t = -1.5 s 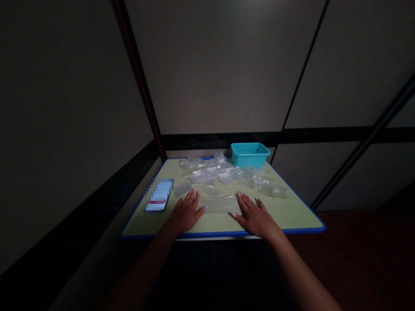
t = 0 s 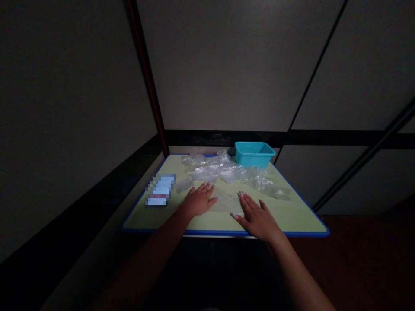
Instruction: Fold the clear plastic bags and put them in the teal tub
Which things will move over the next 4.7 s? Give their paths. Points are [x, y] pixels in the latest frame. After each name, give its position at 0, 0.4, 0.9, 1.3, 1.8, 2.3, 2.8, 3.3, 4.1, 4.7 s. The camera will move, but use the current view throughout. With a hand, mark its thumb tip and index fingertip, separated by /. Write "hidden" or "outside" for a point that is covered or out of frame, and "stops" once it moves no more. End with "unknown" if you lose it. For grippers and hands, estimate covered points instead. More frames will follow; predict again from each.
left hand: [218, 199]/[216, 187] [216, 198]/[213, 184] [218, 216]/[219, 205] [219, 219]/[221, 206] stops

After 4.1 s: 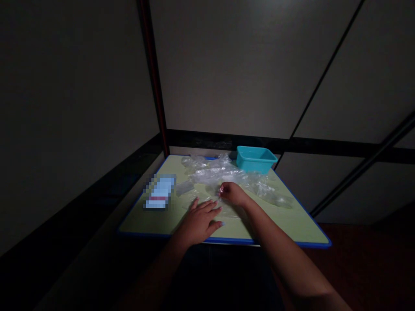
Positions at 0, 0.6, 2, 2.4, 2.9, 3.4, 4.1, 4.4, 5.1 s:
clear plastic bag: [224, 206] [221, 204] [210, 205] [216, 206] [220, 206] [223, 207] [220, 207] stops
left hand: [222, 224]/[224, 210] [222, 224]/[224, 211] [202, 210]/[204, 201] [214, 214]/[218, 200] [213, 213]/[219, 200] [213, 214]/[222, 203] [214, 214]/[220, 198] stops
right hand: [220, 195]/[219, 195] [221, 201]/[221, 201] [217, 203]/[221, 206] [220, 205]/[220, 205] [228, 206]/[231, 206] [231, 203]/[232, 202] [227, 203]/[225, 200] [225, 198]/[224, 200] [224, 200]/[222, 199]

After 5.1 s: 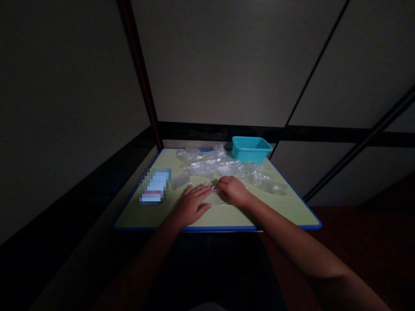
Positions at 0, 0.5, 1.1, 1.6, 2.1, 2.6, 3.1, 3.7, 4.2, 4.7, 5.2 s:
left hand: [210, 205]/[214, 191] [209, 207]/[212, 192] [210, 207]/[216, 196] [212, 210]/[215, 199] [214, 212]/[216, 196] [213, 211]/[216, 194] [213, 211]/[216, 194] [213, 212]/[218, 196] stops
right hand: [220, 191]/[218, 190] [221, 194]/[217, 194] [218, 195]/[218, 197] [227, 206]/[217, 198] [217, 217]/[212, 196] [214, 212]/[215, 194] [231, 195]/[229, 191] [232, 192]/[231, 193] [238, 190]/[235, 191] [216, 207]/[213, 190] [227, 203]/[229, 187]

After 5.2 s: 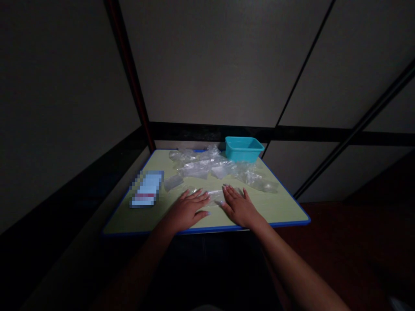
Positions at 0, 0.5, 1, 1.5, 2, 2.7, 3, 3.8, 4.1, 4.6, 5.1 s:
clear plastic bag: [213, 196] [214, 196] [210, 196] [205, 196] [207, 194] [208, 198] [207, 198] [208, 194] [209, 196] [212, 195] [217, 196]
left hand: [208, 213]/[213, 199] [207, 212]/[211, 199] [206, 211]/[210, 200] [235, 207]/[225, 190] [227, 201]/[215, 189] [206, 203]/[196, 188] [202, 203]/[193, 188] [224, 200]/[214, 188] [209, 200]/[202, 186] [210, 205]/[212, 191] [211, 206]/[214, 194]
right hand: [221, 203]/[223, 187] [226, 199]/[229, 183] [212, 204]/[214, 187] [218, 211]/[213, 190] [216, 210]/[215, 189] [209, 213]/[215, 188] [208, 214]/[215, 187] [213, 212]/[214, 188] [211, 211]/[215, 187] [209, 213]/[214, 188] [223, 199]/[222, 186]

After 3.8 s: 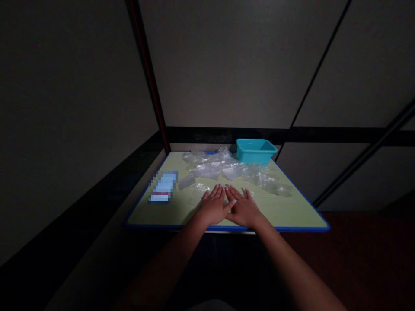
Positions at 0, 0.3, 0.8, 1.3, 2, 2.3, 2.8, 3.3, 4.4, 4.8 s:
clear plastic bag: [219, 194] [220, 196] [222, 195] [227, 197] [226, 196] [225, 196] [229, 197] [216, 196] stops
left hand: [234, 200]/[225, 188] [220, 200]/[213, 186] [221, 204]/[222, 192] [221, 206]/[224, 195] [221, 205]/[224, 195] [221, 205]/[224, 195] [221, 206]/[224, 195] [206, 192]/[208, 184] [199, 177]/[199, 184] [206, 189]/[202, 184]
right hand: [224, 212]/[225, 188] [221, 211]/[226, 188] [219, 212]/[225, 188] [233, 200]/[233, 187] [227, 203]/[229, 187] [225, 202]/[228, 188] [238, 199]/[240, 186] [220, 204]/[220, 189] stops

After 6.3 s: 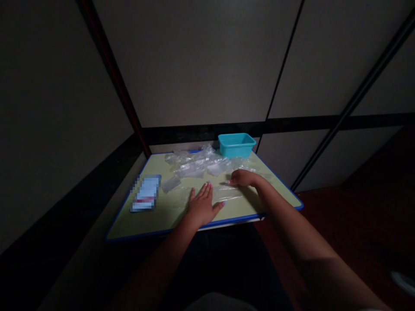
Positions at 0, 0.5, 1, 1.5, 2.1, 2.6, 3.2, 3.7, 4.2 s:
clear plastic bag: [218, 193] [219, 192] [215, 188] [209, 188] [213, 191] [211, 189] [198, 190] [195, 192] [193, 194]
left hand: [223, 202]/[215, 186] [223, 202]/[214, 186] [225, 204]/[214, 187] [225, 203]/[214, 187] [226, 204]/[214, 185] [224, 204]/[215, 186] [220, 217]/[211, 201] [214, 220]/[208, 206] [214, 221]/[207, 206]
right hand: [228, 184]/[233, 184] [231, 184]/[233, 185] [221, 179]/[220, 177] [219, 180]/[209, 174] [218, 187]/[215, 188] [218, 187]/[218, 187] [208, 185]/[209, 185] [203, 187]/[205, 187] [201, 189]/[201, 189]

